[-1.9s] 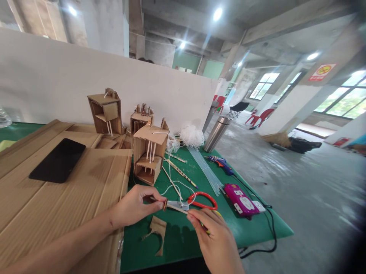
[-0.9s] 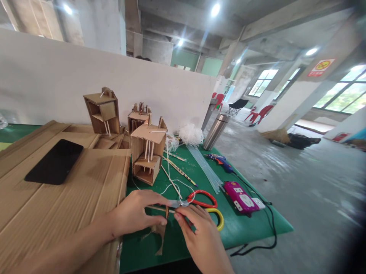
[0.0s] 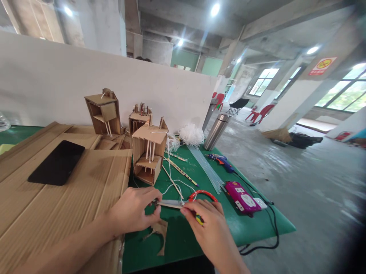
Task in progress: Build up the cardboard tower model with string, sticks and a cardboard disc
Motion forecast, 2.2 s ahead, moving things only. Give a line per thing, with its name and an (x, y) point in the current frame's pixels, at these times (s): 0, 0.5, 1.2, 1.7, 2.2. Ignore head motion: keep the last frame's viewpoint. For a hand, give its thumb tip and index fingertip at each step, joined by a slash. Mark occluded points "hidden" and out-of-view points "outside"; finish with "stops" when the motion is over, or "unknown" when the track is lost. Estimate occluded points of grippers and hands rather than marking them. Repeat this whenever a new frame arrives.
long wooden stick: (178, 208) (210, 195) (184, 219) stops
thin wooden stick: (172, 182) (172, 182) (171, 179) (179, 164) (190, 156)
left hand: (154, 207)/(158, 206) (157, 198)/(159, 194) (157, 202)/(157, 209) (156, 205)/(155, 210) (157, 205)/(155, 210)
right hand: (184, 207)/(182, 212) (219, 199)/(218, 202) (175, 188)/(178, 192) (187, 177)/(189, 183) (204, 170)/(204, 169)

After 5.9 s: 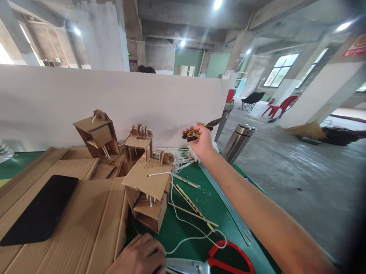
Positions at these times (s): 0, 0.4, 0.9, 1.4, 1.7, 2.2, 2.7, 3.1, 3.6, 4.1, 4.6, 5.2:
long wooden stick: hidden (188, 235) (186, 229) (190, 245) (186, 243) (192, 252) (196, 259) (195, 261) (196, 260) (194, 251) (206, 228) (207, 153)
yellow and black long-nose pliers: (205, 129) (223, 156) (290, 260) (223, 236) (214, 227) (216, 225) (220, 227) (222, 228) (222, 228) (223, 228) (230, 225) (272, 152)
cardboard tower model with string: (149, 192) (149, 192) (149, 192) (149, 192) (149, 192) (149, 192) (149, 192) (149, 192) (151, 192) (151, 197) (145, 219) (145, 219)
right hand: (195, 128)/(198, 125) (213, 167)/(207, 152) outside/(248, 236) (196, 253)/(206, 217) (192, 243)/(201, 214) (196, 233)/(206, 227) (197, 236)/(207, 227) (197, 237)/(205, 223) (197, 236)/(205, 225) (198, 233)/(206, 225) (213, 216)/(219, 208) (224, 141)/(248, 137)

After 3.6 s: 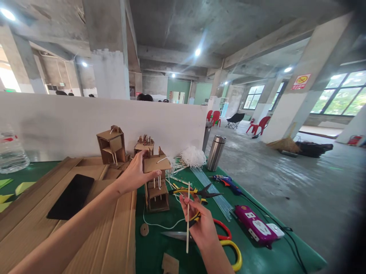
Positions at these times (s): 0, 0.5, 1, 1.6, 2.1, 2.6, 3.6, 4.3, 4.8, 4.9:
long wooden stick: (188, 216) (187, 212) (194, 199) (187, 142) (173, 144) (172, 147) (165, 147) stops
yellow and black long-nose pliers: (203, 194) (204, 195) (209, 194) (215, 140) (201, 144) (203, 147) (193, 147) stops
left hand: (160, 170)/(149, 151) (157, 173)/(146, 150) (164, 211)/(164, 205) (166, 156)/(168, 155) (151, 148)/(152, 148) (151, 150)/(154, 150) (147, 150)/(149, 150) (150, 152)/(152, 145) (153, 151)/(156, 148) (152, 151)/(156, 148)
right hand: (188, 200)/(193, 196) (189, 200)/(194, 196) (198, 190)/(202, 185) (195, 137)/(206, 135) (185, 141)/(192, 139) (186, 144)/(193, 143) (179, 144)/(182, 144) (182, 138)/(178, 138) (177, 141)/(180, 143) (177, 142)/(181, 143)

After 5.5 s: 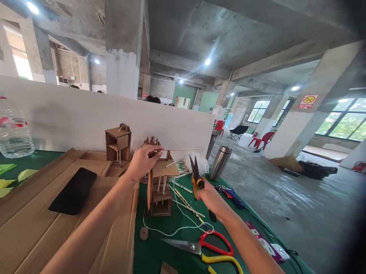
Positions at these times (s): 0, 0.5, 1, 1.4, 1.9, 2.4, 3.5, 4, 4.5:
long wooden stick: (180, 149) (181, 149) (183, 151) (183, 151) (184, 151) (184, 149) (209, 164) (213, 174) (214, 203)
yellow and black long-nose pliers: (196, 177) (186, 171) (182, 171) (182, 171) (182, 170) (182, 170) (198, 194) (204, 204) (202, 214)
left hand: (160, 152)/(164, 150) (160, 153)/(164, 150) (162, 153)/(166, 151) (162, 153)/(166, 151) (162, 153)/(166, 151) (162, 153)/(164, 148) (186, 166)/(189, 168) (192, 176)/(194, 180) (199, 203)/(199, 208)
right hand: (199, 194)/(194, 183) (188, 184)/(186, 176) (185, 182)/(183, 175) (183, 180)/(182, 175) (183, 181)/(182, 174) (184, 181)/(182, 173) (196, 212)/(191, 197) (206, 229)/(199, 207) unknown

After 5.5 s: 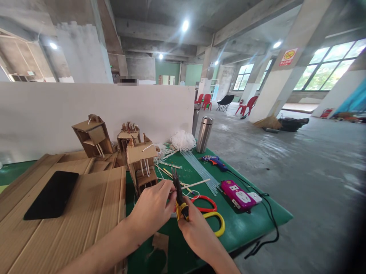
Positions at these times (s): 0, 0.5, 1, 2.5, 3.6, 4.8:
long wooden stick: (192, 185) (192, 185) (192, 184) (192, 185) (159, 126) (157, 131)
yellow and black long-nose pliers: (181, 202) (181, 203) (181, 203) (181, 201) (156, 137) (154, 140)
left hand: (172, 192)/(173, 198) (172, 192)/(173, 199) (172, 192)/(172, 199) (172, 191)/(173, 194) (137, 140)/(137, 132) (135, 141)/(134, 133)
right hand: (181, 221)/(176, 210) (181, 219)/(174, 209) (181, 219)/(174, 209) (179, 216)/(175, 210) (154, 148)/(155, 149) (155, 152)/(156, 152)

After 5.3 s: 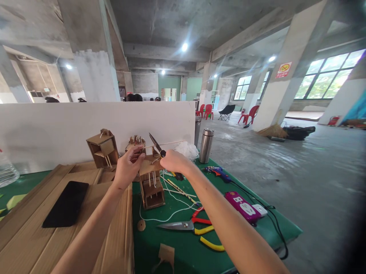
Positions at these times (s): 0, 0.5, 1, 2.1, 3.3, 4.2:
long wooden stick: (164, 144) (165, 144) (165, 143) (166, 143) (199, 201) (200, 203)
yellow and black long-nose pliers: (161, 151) (162, 152) (162, 151) (168, 152) (186, 223) (188, 228)
left hand: (144, 154)/(144, 147) (144, 153)/(145, 147) (144, 153)/(145, 147) (141, 153)/(141, 144) (174, 212)/(176, 223) (179, 214)/(179, 224)
right hand: (162, 163)/(162, 163) (164, 164)/(164, 165) (163, 164)/(162, 163) (169, 165)/(168, 163) (185, 246)/(179, 231) (190, 259)/(175, 220)

